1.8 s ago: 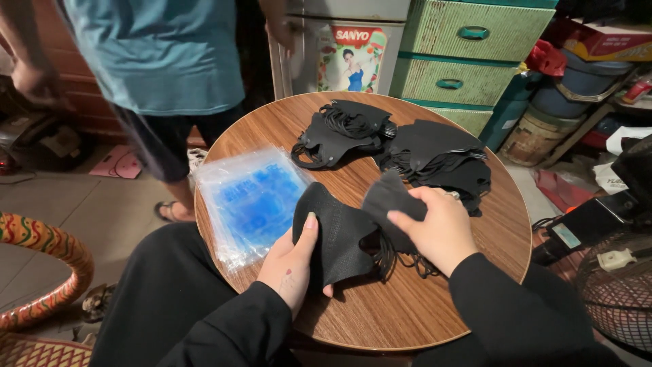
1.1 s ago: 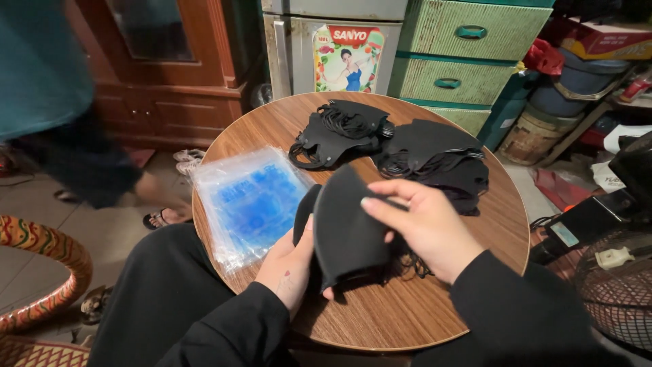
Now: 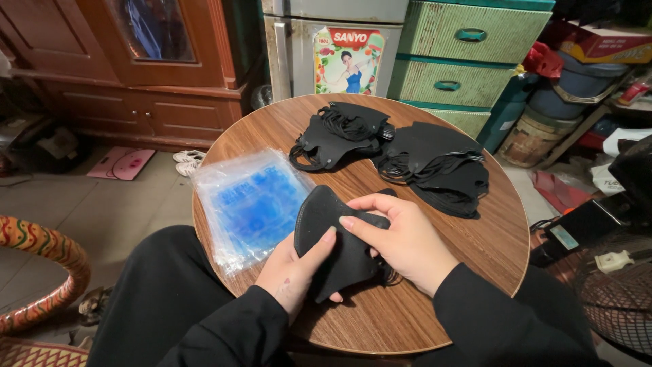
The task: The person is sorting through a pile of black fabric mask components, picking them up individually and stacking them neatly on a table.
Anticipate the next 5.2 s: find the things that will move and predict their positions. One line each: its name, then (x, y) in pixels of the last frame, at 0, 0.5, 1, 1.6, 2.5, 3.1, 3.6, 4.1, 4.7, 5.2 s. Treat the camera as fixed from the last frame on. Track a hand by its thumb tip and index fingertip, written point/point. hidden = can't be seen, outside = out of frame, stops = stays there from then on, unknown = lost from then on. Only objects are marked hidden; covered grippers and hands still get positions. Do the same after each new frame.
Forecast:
stack of black masks: (338, 245) (337, 250) (344, 256) (339, 247) (335, 240) (334, 240) (333, 240) (324, 244) (334, 248) (335, 247)
black fabric mask: hidden hidden hidden hidden (391, 218) (392, 210) (387, 182) (339, 237) (338, 243) (338, 244)
left hand: (335, 228)/(341, 234) (333, 230)/(341, 231) (343, 237)/(345, 250) (324, 215)/(345, 245) (313, 211)/(334, 245) (313, 213)/(335, 240) (314, 211)/(334, 248) (283, 206)/(342, 227) (282, 207)/(351, 226) (285, 204)/(353, 219)
right hand: (345, 221)/(344, 212) (346, 218)/(342, 199) (334, 214)/(331, 174) (345, 229)/(347, 179) (380, 228)/(404, 204) (397, 201)/(410, 196) (411, 165)/(406, 157) (349, 213)/(347, 209) (347, 219)/(348, 212) (347, 217)/(349, 215)

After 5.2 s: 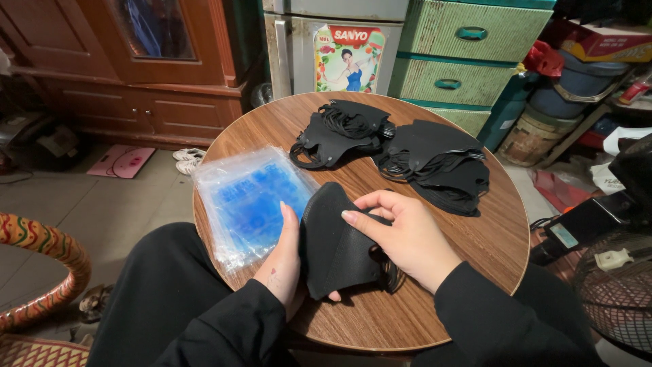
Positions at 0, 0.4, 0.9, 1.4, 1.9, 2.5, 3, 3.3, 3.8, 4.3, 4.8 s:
stack of black masks: (336, 245) (340, 247) (341, 251) (346, 261) (335, 230) (335, 235) (336, 235) (336, 235) (335, 235) (315, 237) (319, 236)
black fabric mask: hidden hidden hidden hidden (388, 212) (388, 212) (391, 217) (396, 213) (413, 174) (337, 222) (334, 230)
left hand: (286, 202)/(353, 217) (333, 223)/(345, 235) (337, 226)/(344, 244) (335, 221)/(345, 256) (299, 202)/(335, 240) (309, 205)/(335, 238) (310, 207)/(337, 237) (309, 206)/(339, 235) (310, 207)/(340, 234) (306, 204)/(337, 241) (317, 185)/(349, 226)
right hand: (347, 215)/(349, 213) (346, 216)/(352, 216) (344, 214)/(342, 195) (338, 212)/(326, 196) (379, 222)/(374, 212) (381, 226)/(404, 205) (401, 215)/(407, 205) (416, 201)/(420, 203) (443, 155)/(450, 157) (364, 194)/(373, 190) (361, 205)/(364, 201)

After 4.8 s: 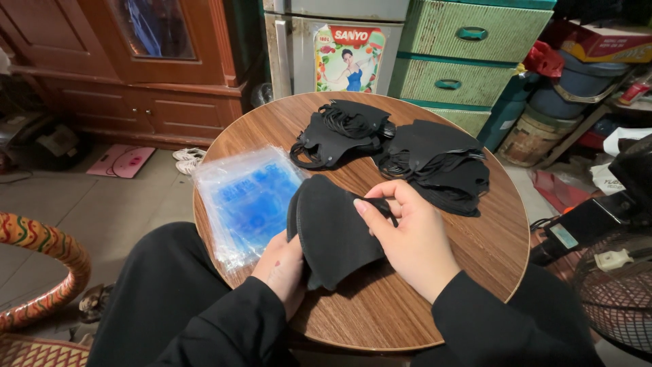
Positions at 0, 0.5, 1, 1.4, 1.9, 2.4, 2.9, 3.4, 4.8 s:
stack of black masks: (321, 236) (332, 247) (336, 243) (339, 247) (344, 247) (343, 253) (332, 228) (343, 239) (323, 242)
black fabric mask: (336, 230) (335, 246) (339, 238) (338, 246) hidden hidden hidden hidden hidden
black fabric mask: (409, 227) (409, 227) (409, 227) (409, 227) (409, 227) (409, 227) (409, 227) (393, 213) (342, 236)
left hand: (319, 186)/(350, 227) (308, 194)/(350, 232) (294, 200)/(350, 219) (332, 223)/(345, 231) (349, 238)/(349, 246) (347, 230)/(346, 255) (314, 208)/(336, 237) (332, 218)/(332, 259) (289, 200)/(353, 237)
right hand: (362, 205)/(365, 201) (339, 231)/(353, 199) (343, 218)/(351, 215) (347, 216)/(347, 191) (330, 219)/(324, 175) (324, 225)/(319, 198) (375, 226)/(369, 209) (380, 217)/(406, 193) (355, 209)/(349, 207)

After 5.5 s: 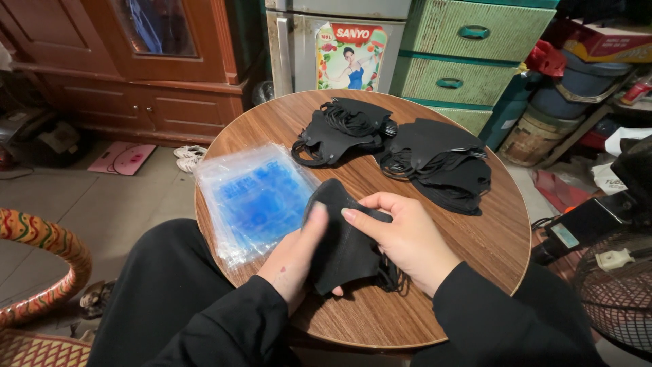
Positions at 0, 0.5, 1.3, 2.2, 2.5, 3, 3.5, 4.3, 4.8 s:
stack of black masks: (342, 243) (342, 245) (344, 236) (344, 235) (347, 234) (332, 254) (320, 271) (342, 254) (348, 246)
small bunch of black masks: (433, 148) (433, 148) (433, 148) (436, 143) (431, 145) (372, 187) (347, 218) (374, 209) (365, 191)
left hand: (323, 204)/(361, 246) (344, 227)/(343, 249) (326, 211)/(346, 249) (327, 209)/(341, 260) (330, 208)/(343, 258) (320, 228)/(322, 285) (302, 238)/(312, 281) (327, 222)/(348, 268) (330, 210)/(361, 240)
right hand: (345, 212)/(346, 216) (342, 214)/(343, 194) (364, 237)/(368, 170) (423, 180)/(418, 162) (415, 179)/(415, 172) (379, 237)/(382, 225) (385, 262)/(379, 260) (373, 226)/(399, 213) (389, 227)/(393, 197)

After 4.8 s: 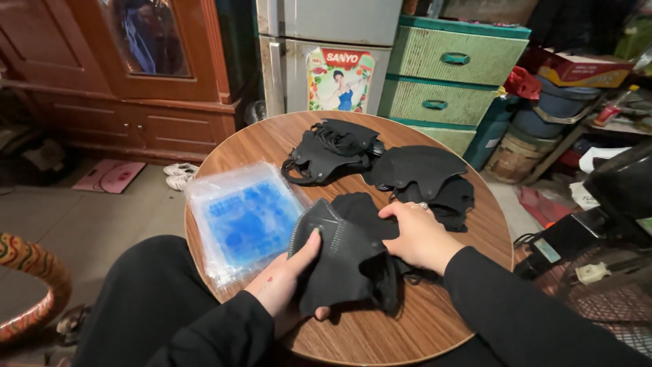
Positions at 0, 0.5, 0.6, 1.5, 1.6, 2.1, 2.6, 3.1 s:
black fabric mask: hidden (373, 214) (373, 212) (368, 211) (369, 206) (372, 209) (382, 215) (391, 221)
right hand: (378, 244)/(382, 215) (375, 237)/(389, 218) (373, 236)/(388, 205) (349, 228)/(377, 188) (348, 228)/(378, 183) (355, 226)/(380, 189) (368, 220)/(385, 189) (388, 196)/(393, 193)

